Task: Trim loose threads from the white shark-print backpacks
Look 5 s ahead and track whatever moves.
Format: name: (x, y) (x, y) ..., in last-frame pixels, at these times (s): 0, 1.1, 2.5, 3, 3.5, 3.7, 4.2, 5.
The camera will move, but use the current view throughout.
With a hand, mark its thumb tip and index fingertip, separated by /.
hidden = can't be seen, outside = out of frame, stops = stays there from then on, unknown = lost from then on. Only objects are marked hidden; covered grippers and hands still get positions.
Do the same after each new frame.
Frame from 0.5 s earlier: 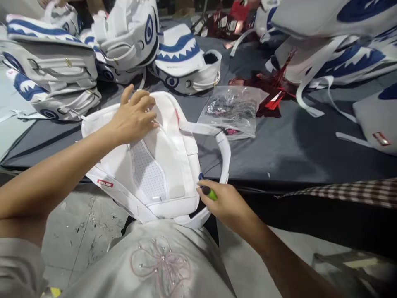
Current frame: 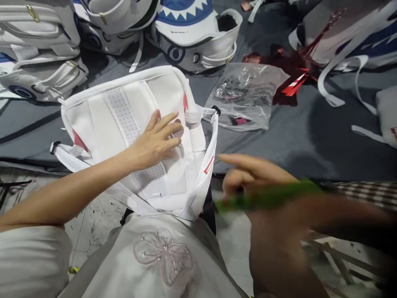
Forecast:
green marker-like tool with black ends: hidden (201, 139) (206, 142) (225, 208) (188, 194) (194, 185) (198, 166) (187, 161)
white shark-print backpack: (133, 141) (132, 137) (143, 150) (175, 205) (181, 195) (180, 187) (179, 179) (173, 174)
left hand: (173, 150)/(175, 146) (173, 147)/(172, 147) (167, 136)/(159, 124) (180, 183)/(157, 181) (169, 149)/(178, 112) (168, 155)/(182, 111) (169, 147)/(179, 114) (161, 145)/(165, 110)

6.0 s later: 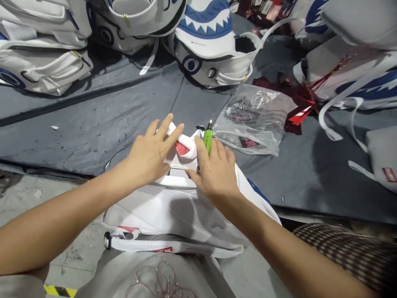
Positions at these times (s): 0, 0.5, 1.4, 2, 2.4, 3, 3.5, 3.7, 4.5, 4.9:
green marker-like tool with black ends: (208, 139) (206, 138) (198, 180) (190, 176) (182, 177) (183, 187) (174, 177) (177, 175) (172, 177) (277, 150)
white shark-print backpack: (186, 199) (191, 202) (182, 198) (178, 200) (186, 205) (200, 209) (201, 204) (201, 202) (187, 203) (187, 203)
left hand: (166, 163)/(180, 126) (179, 163)/(202, 129) (178, 160)/(183, 127) (175, 161)/(185, 127) (159, 167)/(186, 126) (150, 164)/(175, 126) (148, 160)/(170, 119) (147, 162)/(168, 121) (147, 159)/(167, 125) (149, 158)/(165, 126)
right hand: (188, 165)/(195, 138) (189, 163)/(196, 137) (197, 180)/(189, 176) (200, 184)/(190, 177) (183, 180)/(172, 171) (180, 189)/(169, 181) (176, 181)/(168, 171) (176, 178)/(169, 168) (179, 179)/(168, 174) (266, 152)/(263, 152)

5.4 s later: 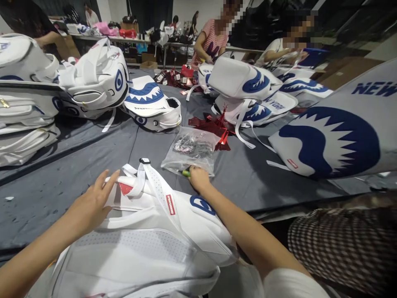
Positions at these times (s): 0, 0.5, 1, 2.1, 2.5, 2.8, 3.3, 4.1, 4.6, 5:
green marker-like tool with black ends: (187, 173) (194, 226) (150, 230) (97, 220) (96, 215) (106, 222) (107, 230) hidden (248, 158) (213, 145)
white shark-print backpack: (143, 236) (135, 264) outside (102, 274) (105, 271) (101, 272) (131, 258) hidden (314, 35) (255, 60)
black and pink card tag: (185, 176) (170, 195) (122, 219) hidden hidden hidden hidden hidden hidden hidden
left hand: (105, 202)/(117, 173) (122, 200)/(123, 185) (102, 236)/(99, 224) (80, 240)/(85, 226) (81, 241)/(88, 229) (83, 238)/(88, 227) (94, 228)/(89, 208) unknown
right hand: (191, 174)/(192, 171) (178, 206)/(163, 197) (138, 220)/(131, 224) (98, 224)/(91, 230) (99, 219)/(98, 220) (108, 220)/(96, 218) (123, 220)/(124, 223) unknown

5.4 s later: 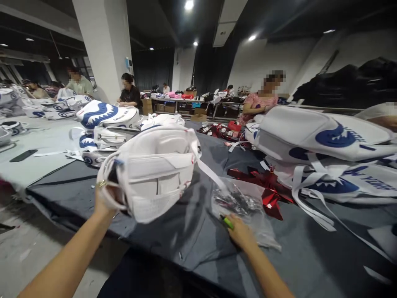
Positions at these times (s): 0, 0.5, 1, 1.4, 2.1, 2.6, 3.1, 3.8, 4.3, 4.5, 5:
green marker-like tool with black ends: (228, 222) (195, 210) (185, 238) (174, 251) (202, 236) (182, 223) (180, 219) (183, 221) (185, 233) (175, 243) (179, 268)
white shark-print backpack: (151, 172) (133, 231) (144, 235) (147, 238) (153, 232) (146, 221) (148, 217) (150, 217) (151, 226) (146, 222) (171, 277)
left hand: (120, 173)/(124, 172) (108, 264)/(118, 256) (164, 261)/(168, 242) (177, 222)/(171, 214) (167, 221)/(167, 211) (164, 218)/(163, 218) (165, 219)/(164, 219) (165, 218)/(166, 221) (162, 209)/(160, 201) (161, 218)/(155, 207) (161, 223)/(173, 203)
right hand: (229, 226)/(222, 216) (196, 216)/(189, 202) (189, 242)/(188, 229) (183, 245)/(183, 227) (189, 231)/(199, 214) (173, 219)/(174, 212) (170, 215)/(172, 217) (171, 217)/(175, 219) (173, 225)/(176, 220) (169, 236)/(169, 219) (168, 261)/(162, 247)

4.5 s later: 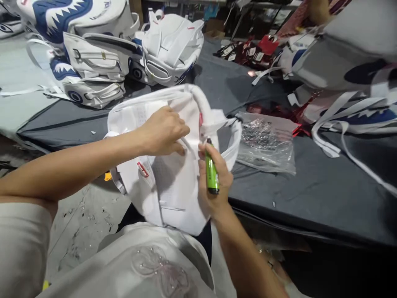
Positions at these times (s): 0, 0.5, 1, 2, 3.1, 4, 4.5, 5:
green marker-like tool with black ends: (212, 169) (215, 189) (216, 180) (229, 149) (209, 138) (204, 135) (204, 163) (193, 161)
white shark-print backpack: (164, 157) (195, 198) (196, 191) (191, 182) (193, 183) (192, 184) (189, 180) (186, 178)
left hand: (186, 150)/(178, 139) (188, 154)/(205, 132) (187, 160)/(212, 129) (189, 153)/(203, 126) (182, 151)/(199, 127) (184, 149)/(197, 126) (187, 149)/(197, 126) (188, 147)/(197, 126)
right hand: (201, 164)/(204, 147) (200, 184)/(196, 173) (206, 175)/(208, 164) (209, 154)/(211, 144) (194, 156)/(202, 135) (192, 153)/(196, 132) (205, 164)/(197, 161) (204, 163)/(195, 164)

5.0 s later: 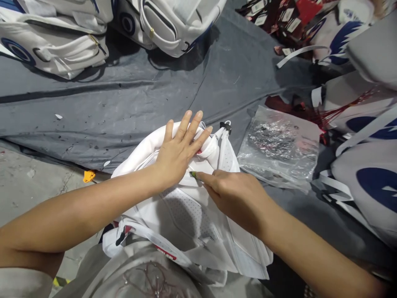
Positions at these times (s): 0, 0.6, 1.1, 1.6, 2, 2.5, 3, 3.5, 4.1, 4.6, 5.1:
green marker-like tool with black ends: (197, 176) (197, 178) (197, 179) (192, 191) (223, 162) (184, 179) (180, 174) (178, 174) (182, 175) stops
white shark-print backpack: (186, 203) (180, 200) (180, 210) (195, 224) (204, 222) (200, 219) (201, 213) (199, 213) (199, 212) (196, 213) (194, 211)
left hand: (192, 156)/(210, 129) (186, 156)/(210, 130) (178, 158)/(207, 127) (166, 157)/(196, 118) (166, 157)/(197, 115) (165, 158)/(195, 118) (164, 151)/(195, 119) stops
right hand: (212, 185)/(198, 179) (220, 190)/(200, 181) (218, 194)/(200, 180) (188, 193)/(177, 182) (222, 190)/(208, 171) (188, 184)/(178, 171) (185, 179)/(174, 169) (182, 179)/(173, 169) (184, 179)/(176, 170) (182, 177)/(174, 167) (181, 178)/(173, 167)

